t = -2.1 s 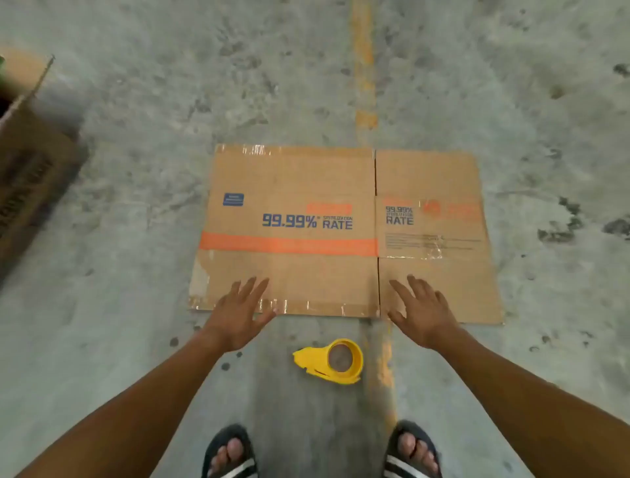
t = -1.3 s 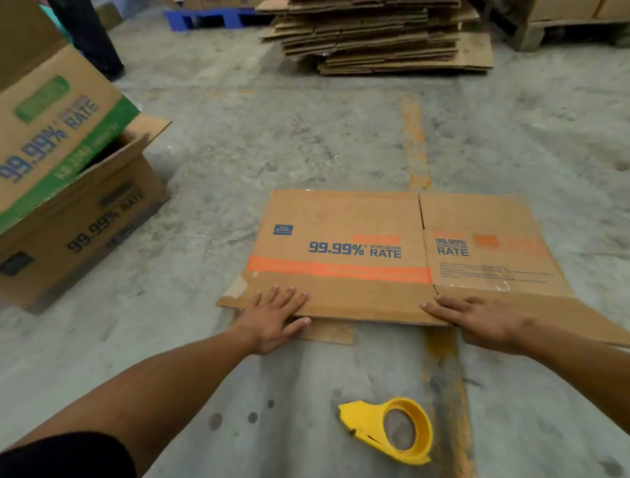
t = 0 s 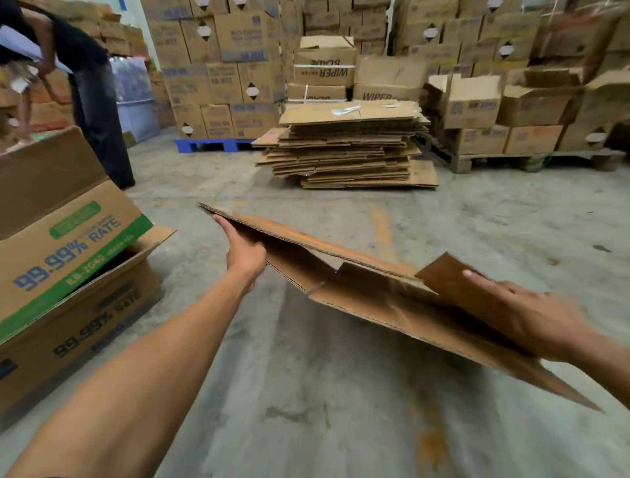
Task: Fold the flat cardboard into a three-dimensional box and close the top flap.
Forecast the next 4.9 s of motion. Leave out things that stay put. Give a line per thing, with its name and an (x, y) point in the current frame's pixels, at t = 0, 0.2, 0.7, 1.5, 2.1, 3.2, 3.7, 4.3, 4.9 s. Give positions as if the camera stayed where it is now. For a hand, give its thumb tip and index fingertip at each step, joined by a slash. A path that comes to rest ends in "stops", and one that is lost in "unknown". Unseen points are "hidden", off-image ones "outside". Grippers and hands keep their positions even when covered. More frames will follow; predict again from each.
brown cardboard box with orange stripe: (384, 296) (389, 250) (394, 251) (391, 304) (383, 327) (397, 346) (388, 320) (390, 318) (392, 318)
left hand: (258, 246)/(213, 214) (277, 226)/(242, 188) (298, 184)/(296, 144) (310, 223)/(304, 221) (331, 320)/(326, 289) (329, 320)/(324, 288) (356, 329)/(356, 330) (348, 265)/(354, 227) (333, 294)/(331, 271)
right hand: (498, 304)/(476, 264) (503, 256)/(473, 212) (504, 190)/(502, 143) (487, 200)/(482, 197) (461, 304)/(462, 282) (399, 248)/(410, 247) (395, 280)/(409, 274) (397, 231)/(414, 269) (424, 293)/(423, 270)

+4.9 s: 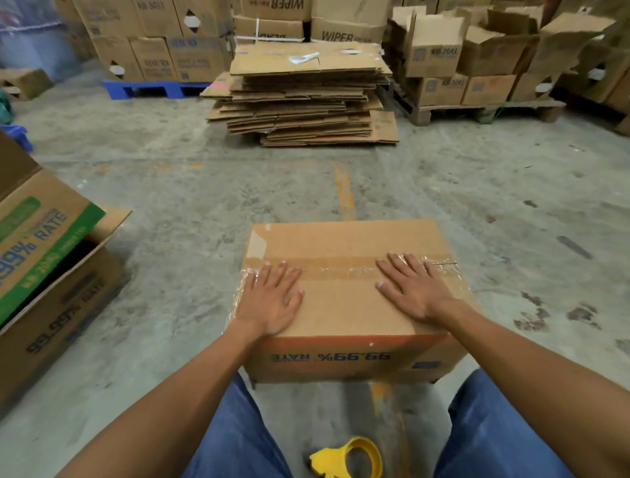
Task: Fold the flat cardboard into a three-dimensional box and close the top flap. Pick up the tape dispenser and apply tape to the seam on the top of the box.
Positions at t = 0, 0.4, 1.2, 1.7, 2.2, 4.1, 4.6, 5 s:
yellow tape dispenser: (348, 460) (348, 460) (340, 467) (338, 450) (336, 450) (371, 247) (384, 253) (392, 271)
left hand: (301, 288)/(297, 263) (299, 286)/(292, 260) (297, 280)/(292, 257) (298, 282)/(292, 258) (297, 282)/(291, 259) (334, 216)/(345, 241) (351, 237)/(350, 239) (292, 249)/(292, 250)
right hand: (378, 282)/(379, 257) (365, 283)/(364, 260) (341, 461)/(324, 445) outside/(327, 452) (336, 475)/(310, 438) (382, 216)/(365, 215) (396, 226)/(367, 214) (397, 244)/(366, 232)

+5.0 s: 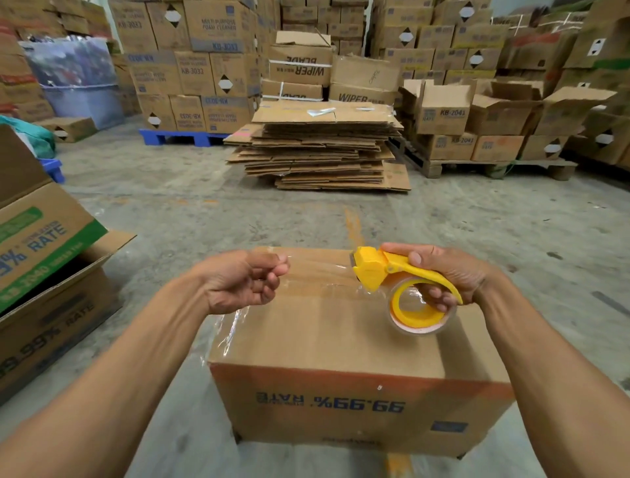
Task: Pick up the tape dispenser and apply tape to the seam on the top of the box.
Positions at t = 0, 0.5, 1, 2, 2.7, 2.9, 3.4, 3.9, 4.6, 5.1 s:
yellow tape dispenser: (408, 286) (325, 265) (314, 278) (310, 281) (308, 282) (309, 280) (326, 280) (408, 286) (434, 287) (464, 289)
left hand: (291, 264)/(291, 265) (231, 264)/(232, 270) (227, 284)/(229, 289) (199, 283)/(189, 267) (262, 298)/(251, 275) (271, 303)/(269, 274) (268, 302)/(266, 276) (276, 301)/(271, 276) (353, 308)/(351, 279) (373, 307)/(365, 278)
right hand: (414, 256)/(377, 248) (305, 253)/(292, 246) (290, 269)/(281, 263) (289, 274)/(277, 270) (283, 274)/(275, 270) (284, 277)/(274, 269) (311, 276)/(293, 269) (392, 286)/(370, 278) (419, 287)/(394, 281) (444, 289)/(421, 283)

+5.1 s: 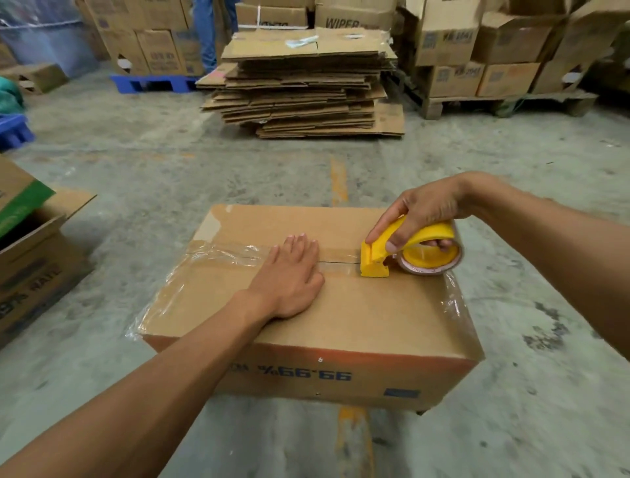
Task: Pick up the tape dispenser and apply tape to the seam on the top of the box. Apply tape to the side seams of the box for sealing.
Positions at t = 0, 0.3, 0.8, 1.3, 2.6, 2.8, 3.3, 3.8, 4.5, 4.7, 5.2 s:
yellow tape dispenser: (413, 247) (413, 249) (506, 252) (542, 254) (560, 341) (566, 343) (590, 312) (618, 307) (624, 315) (572, 317) (530, 305)
left hand: (319, 269)/(315, 237) (369, 279)/(353, 242) (378, 276)/(361, 239) (475, 298)/(421, 246) (473, 291)/(467, 265) (479, 287)/(456, 285) (487, 235)/(474, 255) (559, 246)/(541, 278) (551, 277)/(552, 286) (480, 278)/(483, 286) (400, 210)/(400, 219)
right hand: (390, 248)/(369, 241) (391, 249)/(369, 242) (486, 251)/(457, 242) (524, 252)/(487, 242) (525, 330)/(508, 323) (526, 327)/(509, 317) (610, 272)/(570, 258) outside/(590, 242) outside/(593, 245) (595, 279)/(542, 255) (522, 269)/(497, 252)

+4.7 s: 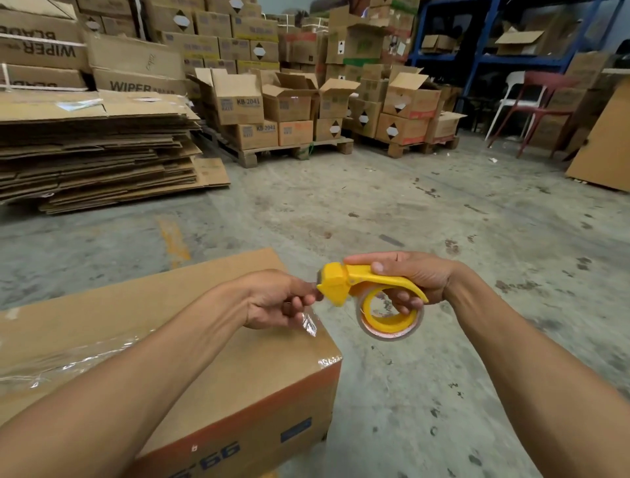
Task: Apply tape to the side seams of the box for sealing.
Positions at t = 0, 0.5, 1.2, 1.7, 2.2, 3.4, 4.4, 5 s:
yellow tape dispenser: (376, 297) (353, 299) (309, 293) (305, 295) (305, 295) (308, 307) (330, 339) (353, 385)
left hand: (317, 291)/(321, 297) (238, 254)/(241, 262) (270, 240)/(270, 245) (269, 235)/(268, 242) (272, 240)/(271, 239) (272, 254)/(290, 252) (291, 299)/(314, 289) (306, 319)/(329, 305)
right hand: (376, 265)/(347, 258) (339, 273)/(320, 266) (288, 261)/(288, 248) (282, 264)/(283, 253) (283, 264)/(286, 254) (287, 275)/(281, 267) (304, 299)/(307, 301) (334, 342)/(326, 329)

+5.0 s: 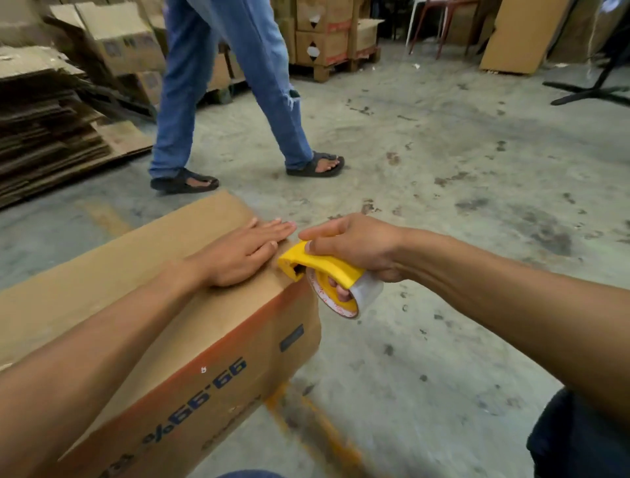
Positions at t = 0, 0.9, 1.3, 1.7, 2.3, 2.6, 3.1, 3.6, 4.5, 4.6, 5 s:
brown cardboard box with orange stripe: (162, 335) (162, 335) (162, 335) (162, 335) (162, 335) (162, 335) (162, 335) (162, 335) (171, 335) (170, 329) (228, 288)
yellow tape dispenser: (330, 276) (361, 289) (380, 350) (400, 315) (386, 306) (378, 302) (378, 305) (375, 304) (329, 382) (302, 404) (294, 399)
left hand: (274, 242)/(292, 226) (281, 252)/(298, 231) (305, 261)/(307, 234) (316, 270)/(324, 258) (318, 257)/(316, 248) (289, 234)/(289, 234) (266, 219)/(263, 220) (244, 197)/(240, 202) (34, 391)/(49, 349) outside/(11, 370) (97, 325)/(117, 308)
right hand: (304, 246)/(294, 240) (343, 259)/(336, 268) (348, 340)/(360, 350) (365, 308)/(367, 303) (360, 298)/(360, 292) (351, 293)/(351, 287) (351, 292)/(345, 289) (347, 293)/(338, 289) (303, 397)/(292, 394) (275, 420)/(261, 418) (262, 417)/(246, 415)

